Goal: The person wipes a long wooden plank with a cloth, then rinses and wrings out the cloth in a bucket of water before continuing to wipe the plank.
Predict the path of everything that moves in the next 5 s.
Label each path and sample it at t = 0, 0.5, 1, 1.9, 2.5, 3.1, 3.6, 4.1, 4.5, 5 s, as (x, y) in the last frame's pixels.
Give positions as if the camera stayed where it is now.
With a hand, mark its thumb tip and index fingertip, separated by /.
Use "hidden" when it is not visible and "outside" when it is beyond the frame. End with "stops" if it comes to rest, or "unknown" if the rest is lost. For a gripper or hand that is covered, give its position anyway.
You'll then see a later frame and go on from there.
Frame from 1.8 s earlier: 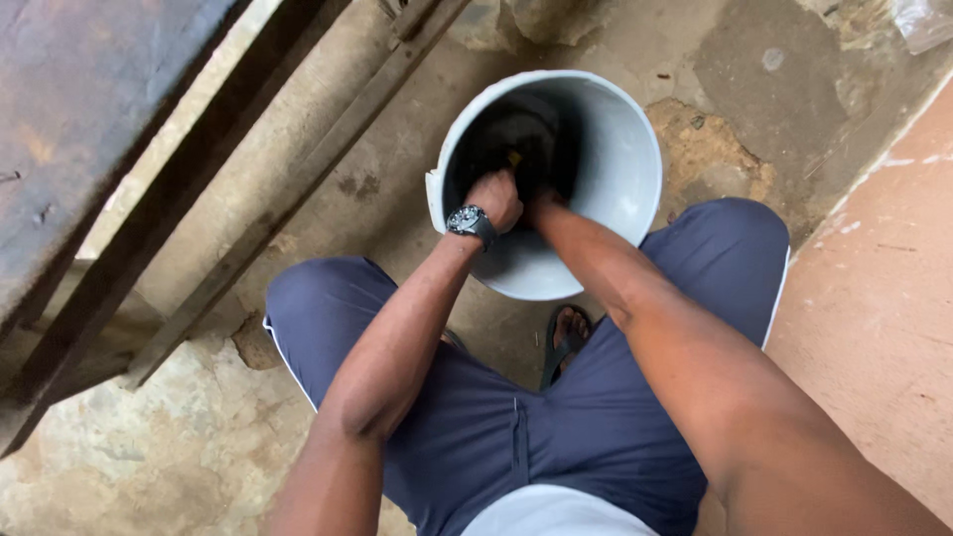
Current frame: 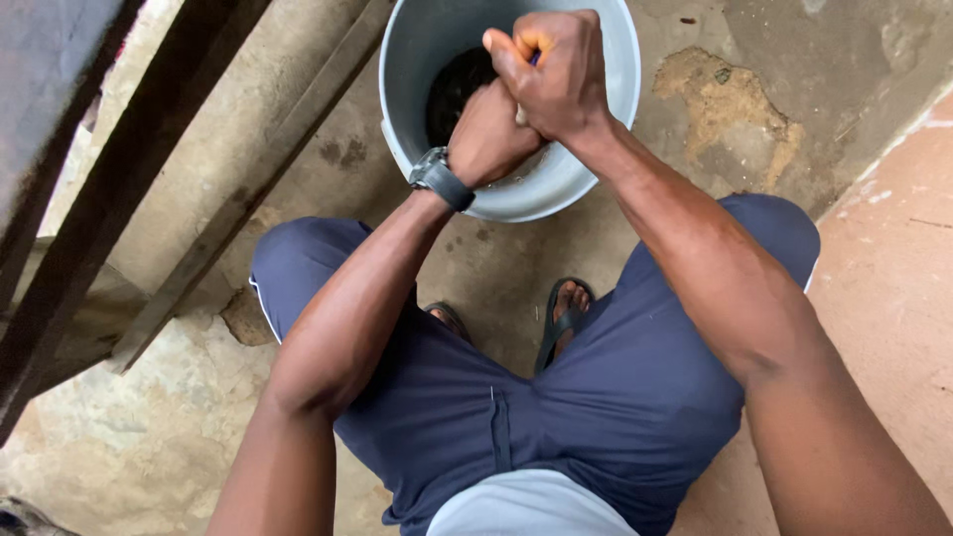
dark blue cloth: hidden (539, 78) (520, 110) (521, 113) (533, 76) (534, 18) (537, 10) (554, 33) (572, 49) (550, 63)
left hand: (548, 123)/(537, 104) (566, 98)/(538, 74) (549, 110)/(551, 123) (531, 135)/(499, 122) (557, 67)/(542, 113) (548, 43)/(522, 52) (556, 34)/(519, 33) (567, 81)/(543, 87) (585, 102)/(544, 117) (574, 91)/(561, 93)

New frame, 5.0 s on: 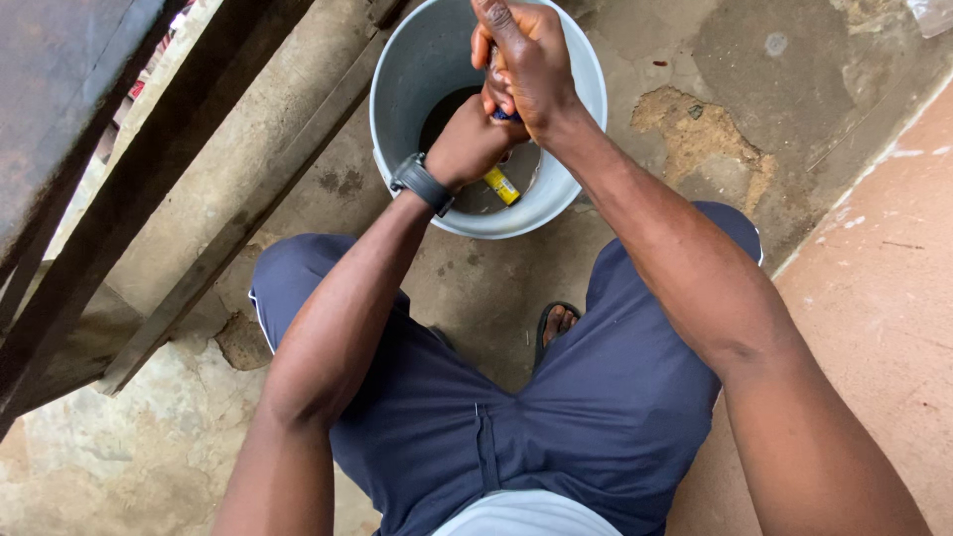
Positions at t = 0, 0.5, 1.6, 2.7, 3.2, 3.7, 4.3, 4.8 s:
dark blue cloth: (502, 107) hidden (509, 87) (394, 232) hidden hidden hidden hidden
left hand: (527, 129)/(517, 130) (522, 86)/(500, 92) (510, 126)/(492, 115) (385, 289)/(371, 218) unknown
right hand: outside/(482, 63) outside/(492, 14) outside/(491, 16) (406, 244)/(407, 177) unknown

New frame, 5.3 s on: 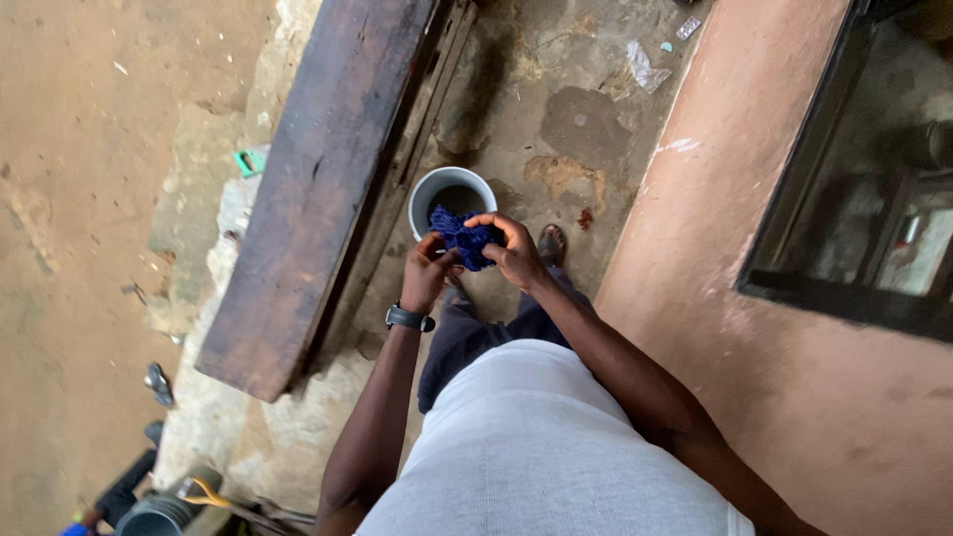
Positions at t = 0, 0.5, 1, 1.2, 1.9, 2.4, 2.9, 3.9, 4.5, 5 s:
dark blue cloth: (466, 240) (580, 175) (652, 98) (652, 53) outside outside outside outside outside outside
left hand: (455, 251)/(453, 241) (570, 186)/(558, 181) (643, 108)/(635, 102) (640, 64)/(634, 58) outside outside outside outside outside outside
right hand: (490, 253)/(470, 227) (597, 178)/(587, 150) (675, 102)/(660, 72) (676, 55)/(663, 27) outside outside outside outside outside outside

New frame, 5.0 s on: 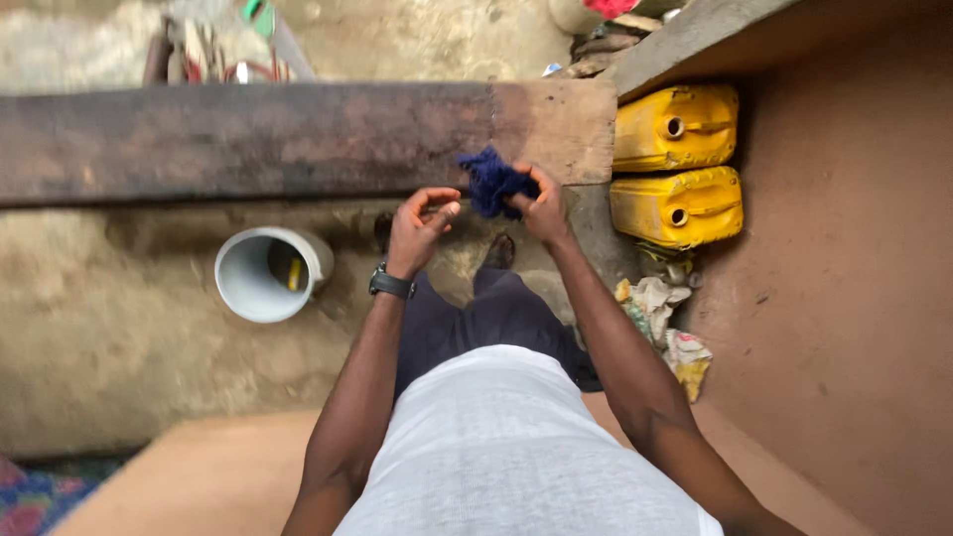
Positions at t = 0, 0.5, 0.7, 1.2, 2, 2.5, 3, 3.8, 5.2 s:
dark blue cloth: (494, 183) (511, 167) (488, 150) (469, 131) (469, 121) (482, 158) (481, 152) (514, 152) (530, 125)
left hand: (453, 207)/(452, 195) (426, 194)/(425, 192) (416, 181)/(411, 172) (392, 188)/(381, 156) (389, 175)/(377, 156) (444, 175)/(439, 152) (466, 147)/(473, 115) (471, 139)/(467, 106) (493, 152)/(474, 97)
right hand: (510, 201)/(509, 174) (517, 177)/(519, 160) (491, 162)/(499, 150) (456, 148)/(468, 131) (453, 143)/(460, 127) (485, 178)/(482, 164) (491, 172)/(487, 154) (520, 160)/(523, 146) (527, 136)/(536, 124)

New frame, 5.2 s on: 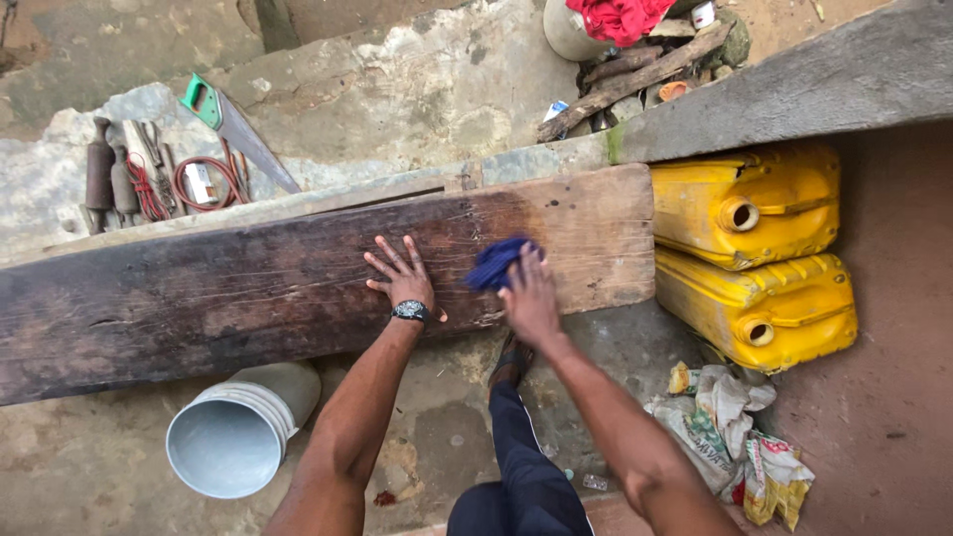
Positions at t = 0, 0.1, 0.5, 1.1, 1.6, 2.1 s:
dark blue cloth: (502, 264) (521, 235) (465, 213) (477, 205) (503, 230) (436, 260)
left hand: (447, 315)/(403, 234) (449, 314)/(404, 233) (451, 313)/(408, 233) (449, 309)/(406, 229) (450, 310)/(408, 228) (384, 308)/(352, 245)
right hand: (498, 285)/(513, 256) (510, 259)/(529, 230) (460, 244)/(466, 213) (473, 228)/(479, 197) (494, 251)/(510, 229) (438, 289)/(430, 265)

